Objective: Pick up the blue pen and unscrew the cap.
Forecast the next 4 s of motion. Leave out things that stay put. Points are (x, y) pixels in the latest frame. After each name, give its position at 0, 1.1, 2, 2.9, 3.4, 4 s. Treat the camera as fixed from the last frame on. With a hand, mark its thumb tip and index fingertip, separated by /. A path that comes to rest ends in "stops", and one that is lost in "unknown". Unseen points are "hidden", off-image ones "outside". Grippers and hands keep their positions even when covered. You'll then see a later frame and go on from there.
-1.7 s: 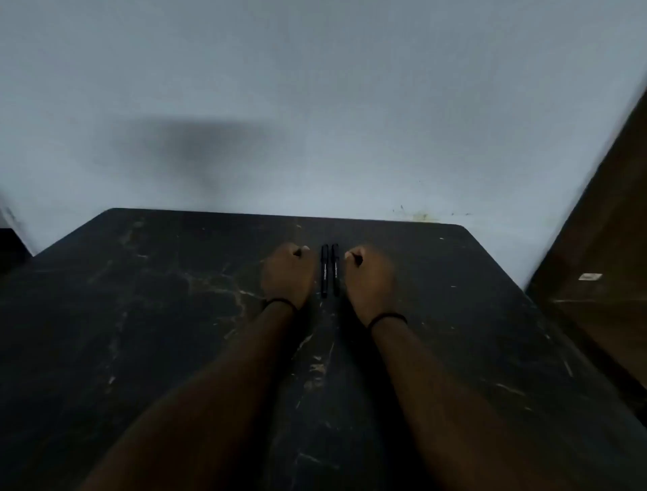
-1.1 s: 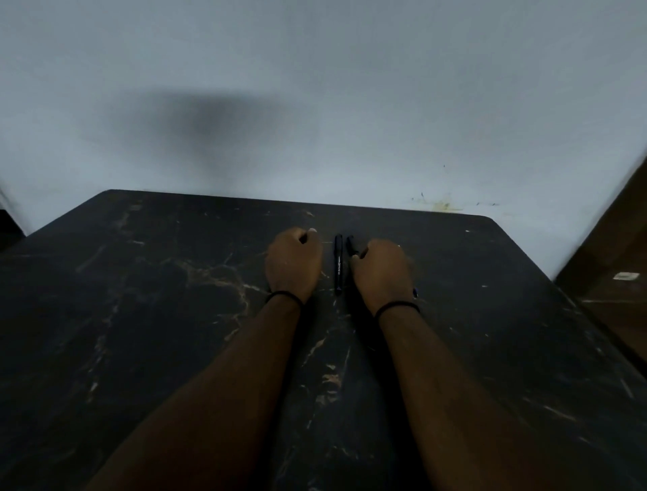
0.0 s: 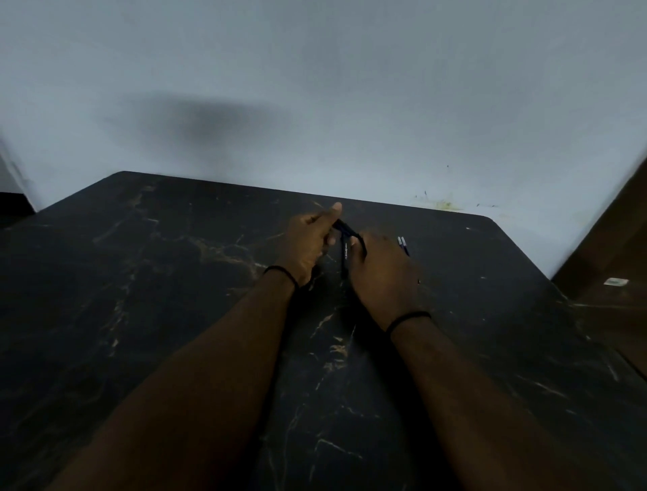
black pen barrel: (356, 238) (374, 245) (379, 231) (355, 247) (351, 234) (360, 240)
black pen cap: (339, 225) (304, 241) hidden hidden hidden hidden
black pen grip with blue tip: hidden (358, 231) (368, 213) (342, 217) stops
left hand: (338, 205)/(342, 230) (297, 220)/(303, 244) (321, 199)/(315, 212) (341, 217)/(354, 218) (341, 214)/(350, 217) (342, 217)/(346, 216)
right hand: (358, 235)/(360, 245) (364, 234)/(379, 261) (379, 228)/(377, 236) (354, 231)/(346, 250) (348, 233)/(340, 252) (352, 235)/(358, 230)

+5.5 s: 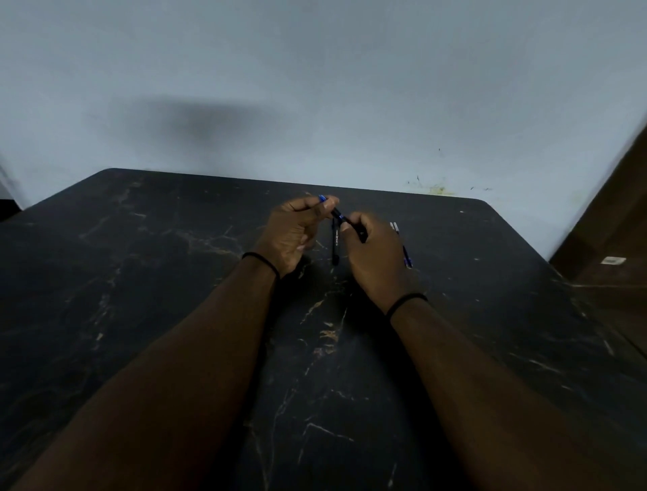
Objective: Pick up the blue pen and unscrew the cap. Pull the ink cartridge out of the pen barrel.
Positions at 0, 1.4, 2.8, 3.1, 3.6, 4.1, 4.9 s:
black pen barrel: (354, 227) (355, 230) (381, 230) (375, 232) (369, 217) (369, 216) (358, 207)
blue ink cartridge: hidden (335, 214) (397, 175) (395, 179) (417, 162) (424, 224) hidden
left hand: (329, 205)/(334, 205) (318, 194)/(322, 203) (373, 243)/(376, 234) (368, 243)/(377, 242) (368, 229)/(366, 220) (369, 224)/(363, 222) (360, 215)/(352, 216)
right hand: (346, 223)/(342, 231) (346, 222)/(344, 233) (396, 190)/(390, 197) (394, 189)/(384, 189) (427, 155)/(422, 156) (421, 222)/(424, 232) (393, 235)/(395, 244)

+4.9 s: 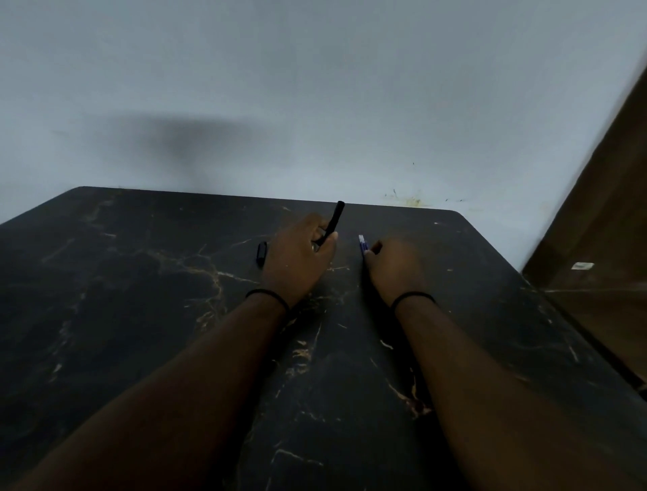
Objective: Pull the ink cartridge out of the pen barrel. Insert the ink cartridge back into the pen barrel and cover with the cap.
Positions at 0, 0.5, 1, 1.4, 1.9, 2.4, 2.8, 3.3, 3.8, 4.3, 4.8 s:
black pen barrel: (332, 223) (330, 222) (327, 221) (327, 221) (327, 221) (328, 221) (328, 221) (312, 216) (295, 210) (293, 212) (300, 216)
blue ink cartridge: (365, 246) (365, 246) (365, 246) (365, 246) (365, 246) (365, 246) (327, 242) (331, 194) (315, 190) (290, 213) (278, 212)
left hand: (333, 231)/(326, 232) (332, 231)/(325, 234) (329, 230)/(322, 230) (330, 230)/(323, 233) (329, 229)/(323, 231) (329, 231)/(323, 234) (328, 231)/(320, 234) (311, 223)/(308, 224) (291, 216)/(290, 214) (286, 218)/(286, 212) (292, 220)/(294, 215)
right hand: (369, 249)/(371, 257) (352, 244)/(359, 254) (374, 247)/(376, 253) (367, 253)/(371, 254) (369, 240)/(373, 246) (348, 251)/(365, 256) (345, 245)/(362, 259) (357, 212)/(363, 215) (333, 222)/(330, 200) (336, 216)/(321, 210) (346, 212)/(334, 206)

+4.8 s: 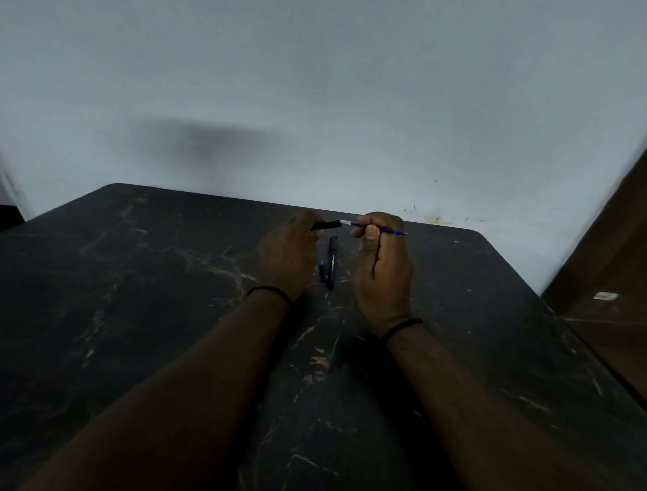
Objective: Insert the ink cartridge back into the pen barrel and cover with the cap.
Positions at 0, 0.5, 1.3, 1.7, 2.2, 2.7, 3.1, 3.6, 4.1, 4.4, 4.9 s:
black pen barrel: (323, 226) (342, 226) (370, 238) (370, 237) (363, 241) (352, 251) (340, 270) (336, 271) (337, 270) (339, 268) (345, 259)
black pen grip with blue tip: (322, 271) (322, 271) (322, 271) (315, 256) (305, 236) (295, 216) (297, 223) (300, 225) (298, 225) (308, 228) (309, 227)
blue ink cartridge: (374, 228) (359, 199) (397, 207) (397, 207) (386, 209) (338, 222) (319, 248) (317, 252) (317, 250) (321, 248) (325, 241)
left hand: (316, 228)/(318, 224) (341, 228)/(340, 222) (317, 257)/(303, 262) (320, 255)/(298, 258) (319, 258)/(298, 252) (289, 208)/(302, 221) (289, 219)/(298, 219) (294, 222)/(304, 225) (289, 223)/(301, 226) (300, 223)/(310, 228) (302, 223)/(308, 229)
right hand: (372, 225)/(361, 218) (355, 226)/(359, 212) (379, 226)/(377, 227) (377, 226)/(376, 228) (370, 229)/(368, 231) (340, 242)/(344, 247) (327, 263)/(339, 272) (325, 267)/(336, 274) (326, 266)/(337, 274) (328, 264)/(337, 273) (337, 257)/(343, 259)

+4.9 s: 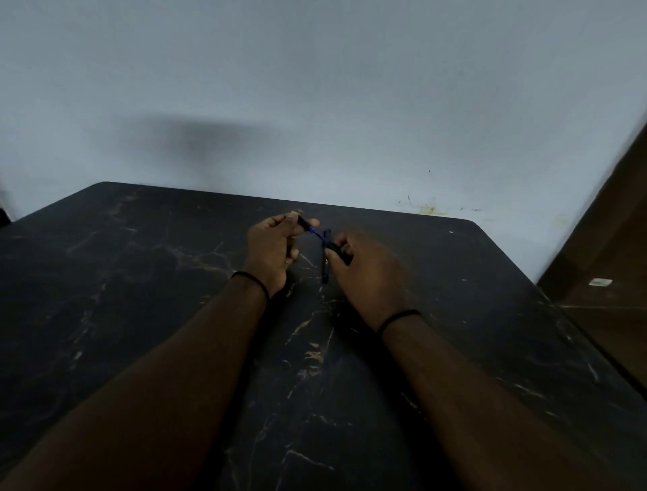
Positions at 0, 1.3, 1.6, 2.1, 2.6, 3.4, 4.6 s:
black pen barrel: (339, 252) (344, 243) (343, 247) (345, 246) (341, 244) (340, 247) (336, 238)
black pen grip with blue tip: (301, 221) (318, 224) (318, 225) (317, 225) (316, 224) (318, 224) (318, 210)
left hand: (294, 217)/(301, 223) (320, 225)/(323, 229) (319, 226)/(322, 229) (318, 226)/(322, 228) (316, 227)/(320, 227) (317, 230)/(323, 225) (299, 203)/(307, 219)
right hand: (331, 250)/(336, 252) (336, 241)/(335, 248) (334, 248)/(343, 245) (341, 239)/(343, 257) (331, 241)/(339, 238) (330, 244)/(338, 243) (329, 235)/(325, 241)

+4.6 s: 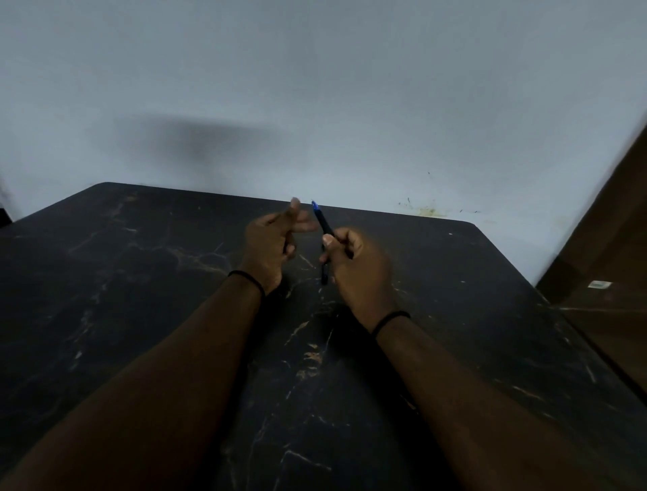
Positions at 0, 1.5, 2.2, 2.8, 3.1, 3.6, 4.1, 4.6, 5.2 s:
black pen barrel: (335, 239) (339, 243) (336, 243) (323, 249) (359, 231) (340, 243) (334, 250) (325, 254) (329, 255)
black pen cap: hidden hidden (282, 250) (300, 262) (325, 243) (306, 221) (291, 223) (300, 235) (305, 236)
black pen grip with blue tip: (317, 212) (319, 216) (313, 217) (299, 225) (350, 202) (320, 218) (312, 233) hidden hidden
left hand: (298, 204)/(306, 220) (276, 243)/(255, 247) (262, 196)/(288, 237) (279, 199)/(320, 228) (325, 230)/(328, 246) (300, 223)/(306, 215) (282, 221)/(290, 210) (286, 203)/(311, 230) (287, 205)/(305, 237)
right hand: (328, 237)/(324, 242) (332, 239)/(331, 247) (328, 241)/(328, 243) (304, 251)/(307, 260) (341, 228)/(342, 234) (328, 235)/(330, 232) (329, 248)/(332, 250) (318, 253)/(319, 242) (319, 252)/(321, 256)

